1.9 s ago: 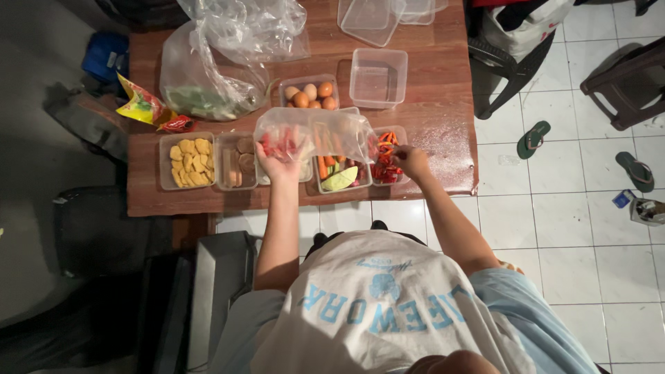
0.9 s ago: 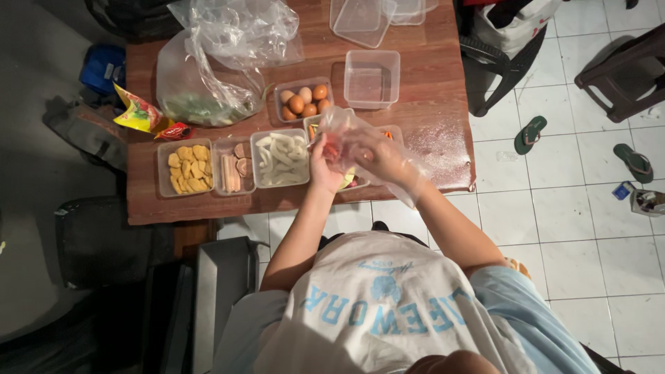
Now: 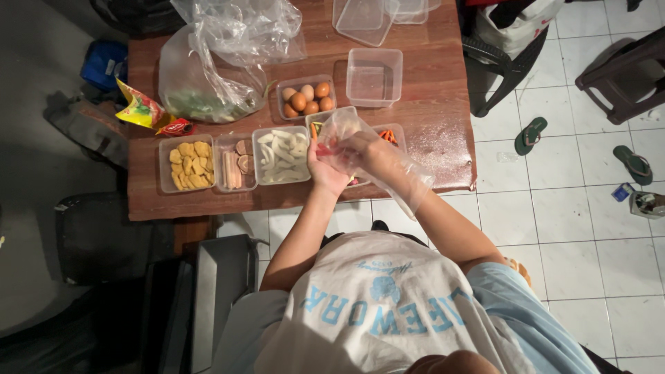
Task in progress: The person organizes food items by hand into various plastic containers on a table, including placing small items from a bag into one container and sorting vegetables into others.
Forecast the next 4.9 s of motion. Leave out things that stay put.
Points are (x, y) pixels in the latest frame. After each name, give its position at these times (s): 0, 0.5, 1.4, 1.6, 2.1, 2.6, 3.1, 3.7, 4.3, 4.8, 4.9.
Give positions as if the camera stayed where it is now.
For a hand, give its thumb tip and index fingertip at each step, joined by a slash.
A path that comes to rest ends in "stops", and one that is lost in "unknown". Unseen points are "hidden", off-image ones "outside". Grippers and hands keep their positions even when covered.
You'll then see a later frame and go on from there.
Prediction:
small clear plastic bag: (370, 157) (353, 144) (318, 137) (323, 134) (352, 144) (371, 154) (369, 154) (317, 135) (321, 138) (343, 137) (348, 138)
left hand: (312, 141)/(333, 136) (300, 141)/(314, 127) (266, 147)/(277, 131) (266, 143)/(278, 128) (297, 137)/(316, 121) (313, 137)/(327, 126) (314, 141)/(324, 141) (262, 149)/(273, 131) (266, 151)/(277, 132) (290, 141)/(302, 121) (296, 140)/(312, 121)
right hand: (348, 162)/(339, 148) (359, 151)/(355, 142) (390, 155)/(388, 149) (401, 136)/(398, 131) (352, 166)/(349, 155) (346, 155)/(341, 142) (345, 162)/(341, 154) (400, 147)/(401, 141) (389, 145)/(387, 136) (366, 146)/(358, 142) (358, 150)/(355, 135)

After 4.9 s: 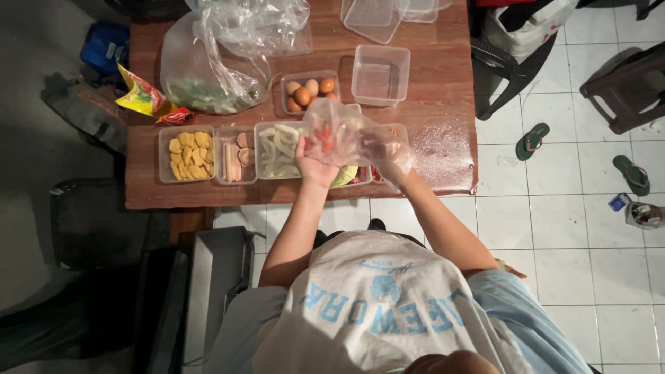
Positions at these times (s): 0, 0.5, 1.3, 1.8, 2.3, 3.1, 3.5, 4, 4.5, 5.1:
small clear plastic bag: (353, 136) (370, 147) (373, 157) (378, 159) (360, 142) (333, 133) (364, 139) (372, 164) (322, 147) (314, 130)
left hand: (301, 136)/(318, 117) (322, 134)/(331, 119) (318, 134)/(325, 112) (325, 134)/(341, 126) (308, 137)/(325, 133) (280, 140)/(289, 132) (307, 135)/(321, 124) (321, 140)/(335, 129) (270, 150)/(284, 136) (257, 151)/(265, 132)
right hand: (363, 149)/(361, 134) (352, 143)/(346, 131) (340, 154)/(341, 140) (354, 157)/(345, 147) (371, 140)/(368, 137) (402, 139)/(401, 134) (368, 156)/(354, 139) (342, 163)/(336, 155) (391, 161)/(389, 155) (382, 146)/(376, 145)

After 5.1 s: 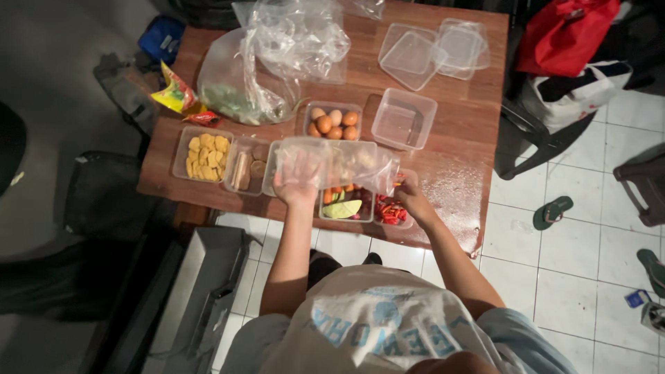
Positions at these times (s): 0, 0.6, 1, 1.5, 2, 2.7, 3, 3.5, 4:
small clear plastic bag: (335, 165) (365, 131) (378, 69) (380, 56) stops
large translucent plastic bag: (244, 80) (244, 80) (232, 76) (241, 64) (252, 72) (253, 75) (256, 84) (253, 89) (268, 81)
clear bag of green vegetables: (233, 105) (233, 105) (233, 105) (233, 105) (257, 92) (276, 73) (279, 66) (279, 48) (284, 101)
left hand: (276, 170)/(288, 153) (319, 138)/(321, 132) (275, 95)/(261, 71) (247, 91)/(233, 60) (244, 97)/(220, 63) (266, 88)/(258, 89) (264, 111)/(255, 103) (270, 118)/(268, 107) (260, 104)/(303, 97)
right hand: (397, 189)/(391, 187) (366, 140)/(361, 137) (363, 79)/(361, 79) (279, 79)/(278, 81) (266, 100)/(269, 94) (278, 56)/(285, 51) (290, 50)/(295, 48) (320, 35)/(319, 34) (318, 91)/(315, 86)

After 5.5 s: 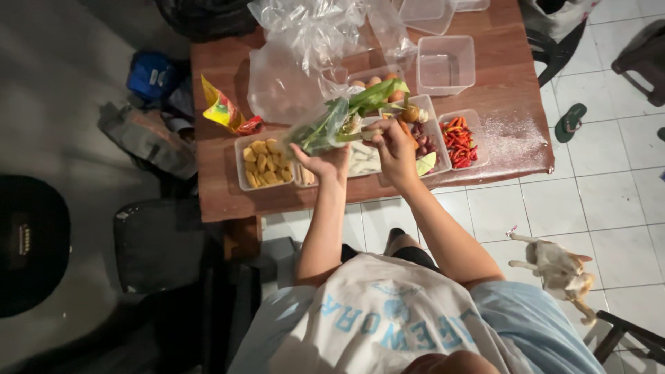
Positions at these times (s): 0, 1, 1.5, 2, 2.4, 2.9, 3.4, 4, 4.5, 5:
clear bag of green vegetables: (325, 127) (355, 120) (360, 122) (333, 131) (332, 130) (341, 126) (358, 124) (353, 123) (350, 122) (356, 122)
thick spring onion: (374, 98) (401, 95) (388, 99) (375, 103) (367, 104) (381, 104) (399, 113) (395, 107) (402, 102) (424, 98)
left hand: (287, 144)/(316, 120) (333, 125)/(344, 110) (351, 121)/(360, 110) (309, 139)/(322, 124) (303, 142)/(313, 124) (309, 137)/(320, 118) (331, 128)/(343, 118) (333, 129)/(343, 116) (323, 135)/(336, 118) (332, 131)/(347, 114)
right hand: (372, 134)/(371, 128) (414, 125)/(411, 113) (403, 115)/(398, 100) (447, 98)/(447, 90) (441, 126)/(443, 125) (445, 114)/(444, 107) (405, 143)/(406, 133) (400, 130)/(402, 119) (425, 103)/(430, 98) (430, 109)/(427, 102)

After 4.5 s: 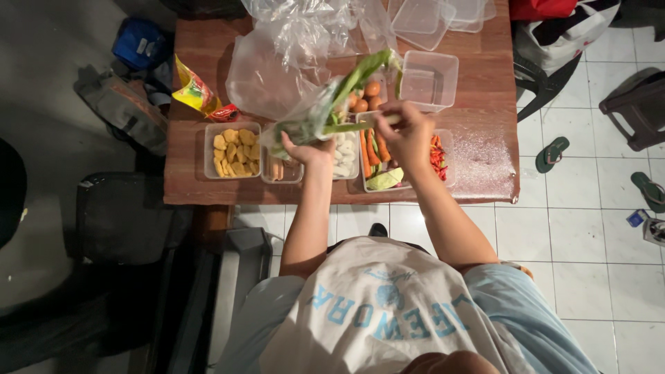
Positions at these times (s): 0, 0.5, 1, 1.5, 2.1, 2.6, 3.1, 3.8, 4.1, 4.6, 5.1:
clear bag of green vegetables: (303, 123) (311, 124) (307, 128) (291, 131) (294, 129) (284, 136) (267, 143) (271, 141) (274, 139) stops
thick spring onion: (353, 109) (379, 109) (399, 104) (440, 114) (441, 106) (388, 131) (373, 131) (385, 112) (422, 69) (439, 63) (405, 128)
left hand: (282, 132)/(300, 117) (294, 130)/(313, 115) (289, 139)/(306, 123) (274, 141)/(287, 122) (275, 139)/(290, 119) (264, 148)/(277, 128) (247, 157)/(263, 136) (252, 153)/(266, 132) (255, 149)/(268, 127) stops
right hand: (375, 113)/(380, 109) (381, 120)/(380, 113) (438, 99)/(426, 105) (489, 118)/(469, 120) (475, 106)/(464, 120) (408, 130)/(394, 135) (368, 155)/(387, 121) (392, 127)/(393, 116) (413, 95)/(410, 87) (418, 82)/(416, 61) (399, 142)/(401, 134)

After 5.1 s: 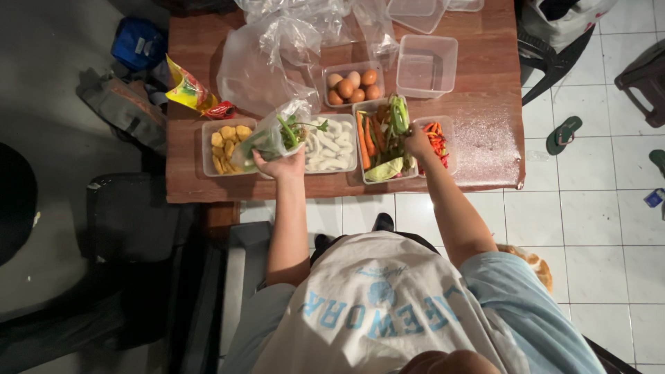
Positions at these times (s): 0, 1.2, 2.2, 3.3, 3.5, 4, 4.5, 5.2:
clear bag of green vegetables: (273, 135) (312, 131) (307, 128) (257, 135) (249, 138) (244, 140) (254, 135) (317, 125)
thick spring onion: (398, 119) (344, 137) stops
thin green stalk: hidden (352, 130) (390, 121) (382, 114) (381, 114) (386, 119) stops
left hand: (254, 149)/(265, 127) (293, 136)/(307, 123) (290, 129)/(305, 115) (237, 143)/(251, 125) (231, 147)/(244, 128) (224, 149)/(238, 131) (237, 144)/(252, 128) (307, 121)/(323, 115)
right hand: (398, 133)/(399, 125) (365, 132)/(364, 127) (406, 114)/(410, 109) (376, 119)/(379, 106) (382, 117)/(379, 103) (342, 131)/(340, 126) (369, 129)/(370, 123) (353, 137)/(349, 131)

